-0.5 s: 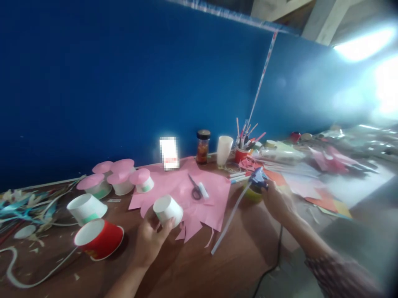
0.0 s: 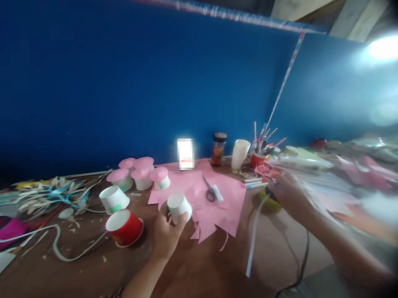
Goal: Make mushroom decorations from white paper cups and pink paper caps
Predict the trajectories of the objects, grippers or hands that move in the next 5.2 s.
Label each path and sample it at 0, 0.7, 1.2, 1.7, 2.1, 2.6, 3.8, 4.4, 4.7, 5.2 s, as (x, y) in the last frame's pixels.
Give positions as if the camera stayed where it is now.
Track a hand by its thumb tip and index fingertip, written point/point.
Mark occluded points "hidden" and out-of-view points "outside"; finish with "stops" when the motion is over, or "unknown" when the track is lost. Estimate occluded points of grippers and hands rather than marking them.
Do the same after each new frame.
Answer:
white paper cup: (180, 208) (178, 207) (178, 207) (183, 211) (185, 212) (187, 214) (188, 222) stops
pink paper circle: hidden (193, 192) (193, 190) (194, 189) (201, 184) (194, 200) (187, 211) stops
left hand: (186, 213)/(177, 202) (184, 212)/(175, 200) (184, 212)/(174, 200) (187, 216)/(180, 201) (188, 218)/(182, 202) (189, 221)/(183, 203) (191, 221)/(185, 206) (183, 210)/(171, 197) (184, 212)/(174, 198) (185, 212)/(174, 199)
right hand: (267, 186)/(267, 180) (195, 198)/(196, 192) (195, 200)/(194, 192) (194, 188)/(193, 184) (202, 167)/(196, 176) (192, 189)/(195, 190) (188, 200)/(189, 200) (188, 199)/(189, 199) (187, 200)/(189, 199) (191, 200)/(192, 203)

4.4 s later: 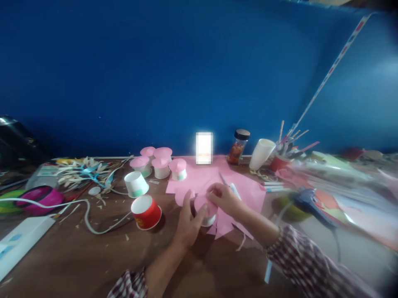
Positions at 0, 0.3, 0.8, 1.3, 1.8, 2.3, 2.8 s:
left hand: (203, 204)/(190, 189) (204, 206)/(192, 190) (204, 206)/(192, 191) (204, 206)/(193, 192) (204, 207)/(194, 193) (204, 207)/(195, 194) (204, 212)/(192, 190)
right hand: (207, 194)/(208, 194) (207, 194)/(208, 194) (212, 195)/(211, 198) (209, 199)/(211, 196) (212, 199)/(213, 198) (215, 200)/(214, 198) (219, 201)/(214, 193)

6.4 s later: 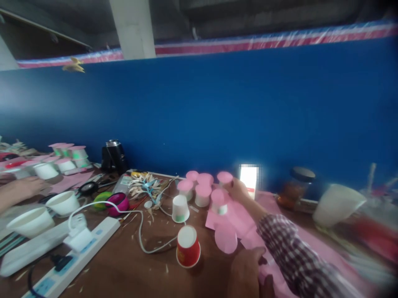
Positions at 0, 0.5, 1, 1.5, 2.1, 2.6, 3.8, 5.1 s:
pink paper circle: (226, 238) (226, 238) (226, 238) (226, 238) (226, 238) (226, 238) (264, 254) outside
left hand: (279, 280)/(275, 259) (274, 269)/(274, 256) (273, 277)/(270, 256) (273, 290)/(282, 292) (273, 286)/(280, 282) (279, 290)/(283, 287) (270, 264)/(263, 260) outside
right hand: (225, 184)/(229, 185) (226, 189)/(228, 187) (230, 191)/(232, 195) (254, 218)/(250, 210) (248, 219)/(249, 217) (261, 227)/(256, 223) (279, 252)/(272, 230) outside

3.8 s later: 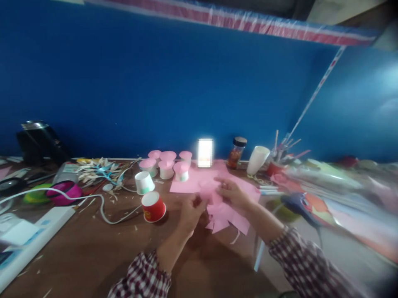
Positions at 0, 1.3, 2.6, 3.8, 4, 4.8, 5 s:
pink paper circle: (208, 195) (214, 214) (210, 215) (208, 215) (209, 214) (210, 189) (211, 192)
left hand: (210, 198)/(207, 199) (223, 230)/(214, 213) (213, 227)/(202, 212) (209, 223)/(200, 208) (208, 222)/(201, 208) (214, 192)/(201, 184) (213, 194)/(202, 186)
right hand: (214, 189)/(214, 179) (228, 217)/(223, 211) (215, 226)/(213, 212) (212, 218)/(210, 207) (211, 218)/(211, 205) (218, 186)/(216, 179) (221, 184)/(218, 181)

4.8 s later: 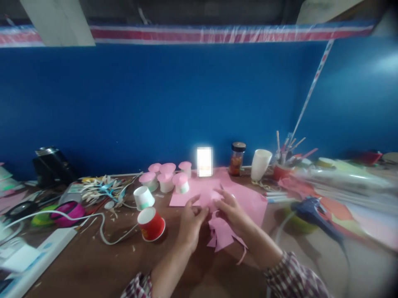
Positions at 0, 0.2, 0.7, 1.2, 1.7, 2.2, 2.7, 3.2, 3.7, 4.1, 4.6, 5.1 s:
left hand: (210, 204)/(199, 196) (210, 207)/(200, 198) (208, 210)/(199, 200) (206, 209)/(194, 198) (203, 208)/(192, 196) (207, 209)/(194, 198) (208, 209)/(196, 200) (208, 209)/(202, 202) (209, 210)/(198, 200) (211, 211)/(196, 199) stops
right hand: (214, 198)/(214, 190) (218, 195)/(217, 192) (218, 197)/(219, 192) (210, 208)/(213, 194) (209, 208)/(212, 198) (209, 208)/(213, 199) (210, 208)/(213, 199) (212, 210)/(213, 199) (212, 209)/(213, 198) (215, 201)/(215, 196) stops

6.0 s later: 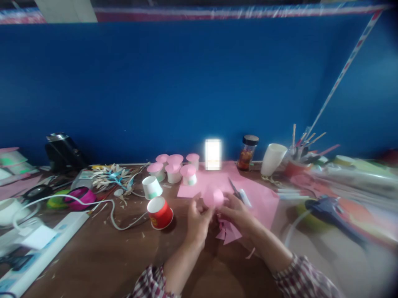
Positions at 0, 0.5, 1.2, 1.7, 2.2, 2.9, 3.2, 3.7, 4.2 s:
pink paper circle: (213, 199) (212, 204) (204, 216) (201, 219) (204, 226) (200, 226) stops
white glue stick: (244, 198) (244, 198) (244, 198) (246, 197) (249, 197) (209, 226) (208, 227) (204, 229) (207, 225)
left hand: (215, 203)/(202, 193) (212, 209)/(202, 198) (204, 221)/(192, 209) (200, 222)/(189, 209) (196, 230)/(195, 225) (197, 246)/(201, 240) (197, 246)/(200, 241) stops

